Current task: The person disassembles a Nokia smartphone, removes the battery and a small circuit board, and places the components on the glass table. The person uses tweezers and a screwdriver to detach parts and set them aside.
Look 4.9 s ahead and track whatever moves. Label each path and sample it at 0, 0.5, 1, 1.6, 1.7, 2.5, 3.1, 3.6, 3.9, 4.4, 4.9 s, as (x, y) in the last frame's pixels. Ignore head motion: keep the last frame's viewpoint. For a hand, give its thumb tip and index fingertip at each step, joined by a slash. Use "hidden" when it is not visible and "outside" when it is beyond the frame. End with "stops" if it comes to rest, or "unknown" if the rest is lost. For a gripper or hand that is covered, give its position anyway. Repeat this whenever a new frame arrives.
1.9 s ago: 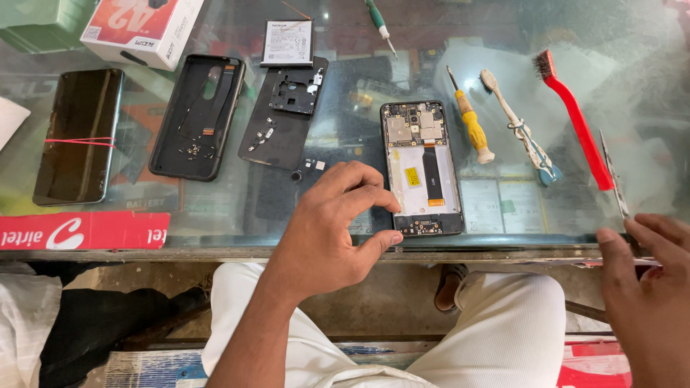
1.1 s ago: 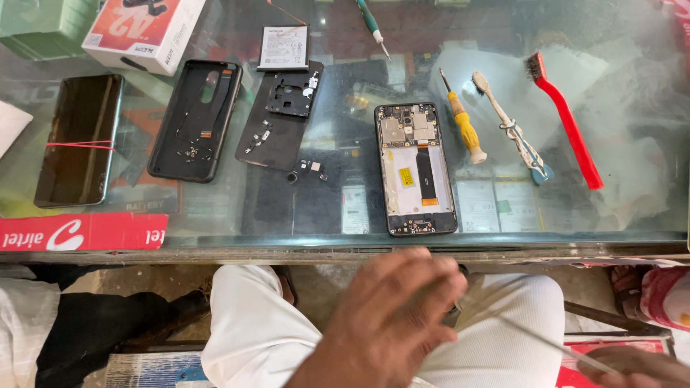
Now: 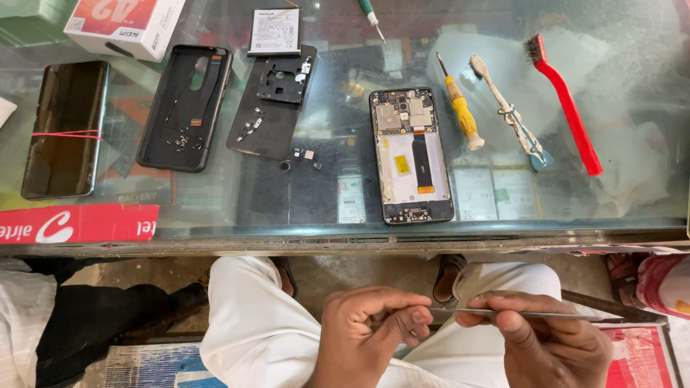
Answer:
metal tweezers: (515, 314) (581, 230) (571, 222) (565, 235) (551, 242) (543, 219) (571, 230) (544, 244) (567, 216) (562, 210) (560, 213)
left hand: (425, 310)/(426, 304) (416, 253)/(392, 226) (419, 232)/(399, 203) (415, 232)/(400, 204) stops
right hand: (510, 316)/(501, 303) (576, 221)/(566, 216) (556, 201)/(553, 199) (530, 210)/(544, 208) (511, 212)/(528, 211) (541, 206)/(532, 206) (554, 210)/(562, 215) (504, 216)/(520, 217) (537, 194)/(539, 200) (554, 202)/(551, 198) (553, 201)/(547, 197)

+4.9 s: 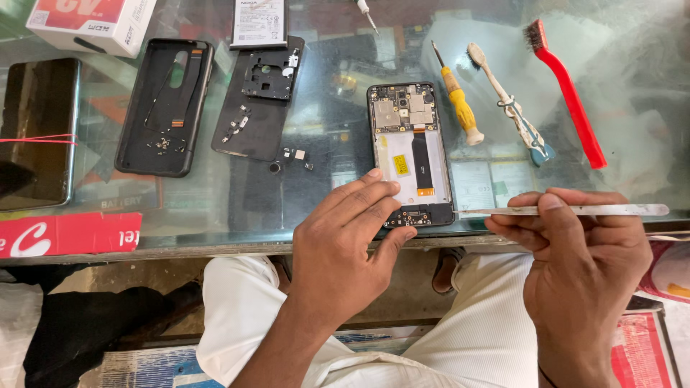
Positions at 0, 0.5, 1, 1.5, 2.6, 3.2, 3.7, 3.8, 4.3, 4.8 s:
metal tweezers: (563, 210) (576, 218) (573, 213) (555, 192) (584, 242) (576, 249) (585, 218) (583, 204) (564, 204) (579, 213)
left hand: (410, 231)/(396, 206) (411, 231)/(396, 206) (413, 234)/(398, 207) (410, 232)/(396, 205) (458, 233)/(441, 194) (458, 228)/(443, 189) (457, 229)/(448, 189) stops
right hand: (556, 197)/(549, 194) (562, 201)/(564, 199) (551, 196)/(558, 193) (551, 183)/(534, 181) (547, 219)/(577, 222) (532, 222)/(561, 230) (541, 200)/(560, 208) (549, 191)/(563, 195) (554, 194)/(549, 193) (556, 195)/(566, 194)

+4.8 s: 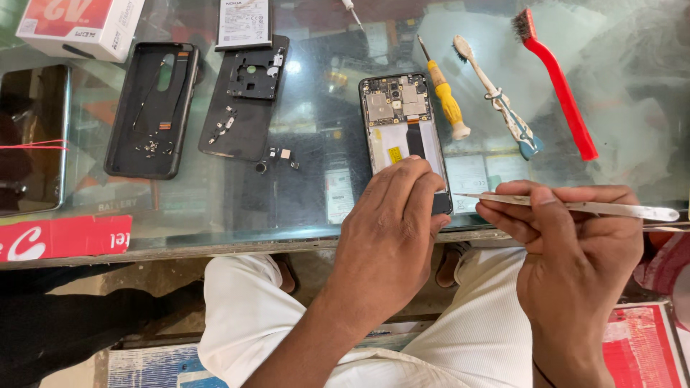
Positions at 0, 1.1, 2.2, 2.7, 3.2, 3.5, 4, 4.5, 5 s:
metal tweezers: (567, 206) (552, 202) (538, 189) (534, 195) (623, 217) (500, 236) (588, 327) (585, 311) (614, 225)
left hand: (446, 220)/(436, 184) (444, 216)/(434, 183) (444, 222)/(434, 189) (422, 212)/(432, 187) (418, 231)/(428, 178) (417, 227)/(428, 188) (425, 228)/(432, 184) (404, 229)/(416, 184) (394, 197)/(405, 173)
right hand: (543, 188)/(555, 187) (538, 187)/(547, 186) (525, 179)/(531, 176) (523, 185)/(534, 180) (619, 203)/(587, 213) (467, 228)/(480, 225) (556, 292)/(547, 300) (536, 263)/(535, 266) (650, 214)/(557, 188)

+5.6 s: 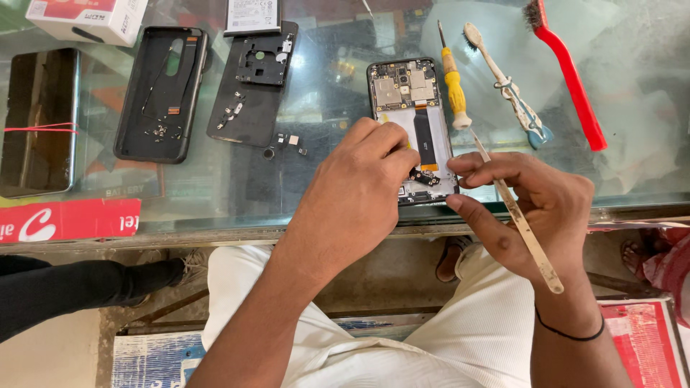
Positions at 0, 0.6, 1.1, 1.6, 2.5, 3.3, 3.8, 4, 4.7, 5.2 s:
metal tweezers: (515, 211) (504, 215) (535, 210) (550, 222) (591, 269) (608, 309) (592, 313) (596, 314) (598, 318) (572, 291)
small black charging circuit board: (424, 177) (414, 163) (434, 190) (447, 192) (469, 229) (496, 286) (497, 297) (504, 307) (489, 314) (462, 258)
left hand: (392, 178)/(410, 168) (390, 169)/(397, 158) (411, 195)/(413, 174) (427, 191)/(425, 174) (453, 238)/(458, 213) (469, 306)/(471, 289) (464, 335)/(465, 324) (495, 361)/(470, 313) (430, 311)/(450, 335) (422, 306)/(425, 309)
right hand: (456, 195)/(471, 178) (441, 198)/(463, 186) (454, 200)/(498, 192) (468, 190)/(514, 209) (508, 238)/(555, 268) (523, 299)/(586, 321) (512, 297)/(580, 323) (521, 300)/(585, 333) (519, 329)/(588, 344) (493, 268)/(551, 293)

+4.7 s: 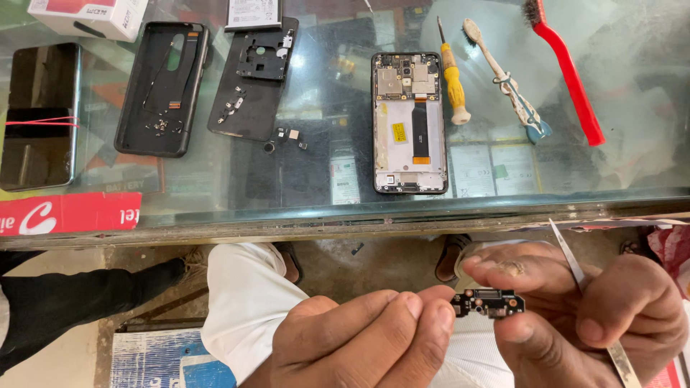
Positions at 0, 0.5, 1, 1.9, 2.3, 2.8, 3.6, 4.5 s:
metal tweezers: (595, 307) (570, 283) (517, 182) (509, 179) (510, 185) (519, 185) (522, 179) (509, 177)
small black charging circuit board: (487, 304) (461, 249) (413, 149) (409, 142) (409, 142) (410, 142) (420, 141) hidden
left hand: (429, 301)/(449, 323) (421, 295)/(424, 296) (401, 155)/(392, 124) (401, 151)/(382, 110) (400, 150)/(379, 111) (400, 147)/(387, 116) (404, 150)/(398, 136) (410, 161)/(417, 144)
right hand: (517, 319)/(586, 334) (492, 260)/(549, 285) (438, 154)/(483, 168) (436, 149)/(477, 163) (438, 149)/(476, 166) (443, 142)/(478, 158) (446, 141)/(482, 155) (433, 148)/(473, 155)

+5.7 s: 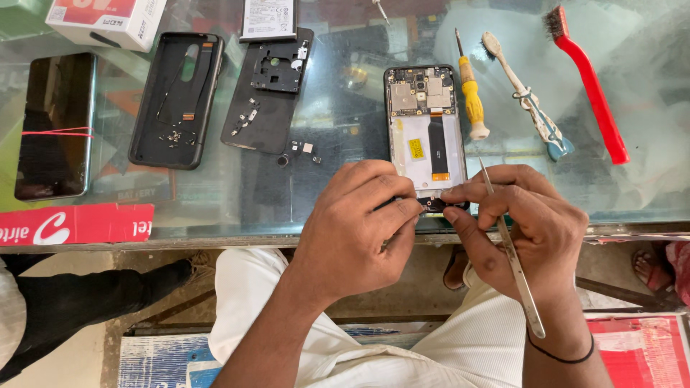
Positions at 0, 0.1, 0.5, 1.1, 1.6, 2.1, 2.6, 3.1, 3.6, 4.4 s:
small black charging circuit board: (432, 204) (433, 204) (437, 204) hidden hidden (441, 202) (425, 200) (423, 197) (425, 194) (419, 188)
left hand: (407, 222)/(416, 211) (406, 221)/(414, 210) (415, 218)/(416, 211) (454, 221)/(454, 208) (424, 216)/(451, 209) (419, 216)/(430, 203) (405, 220)/(409, 201) (392, 211)/(409, 197) (402, 205)/(412, 188) (406, 208)/(410, 185)

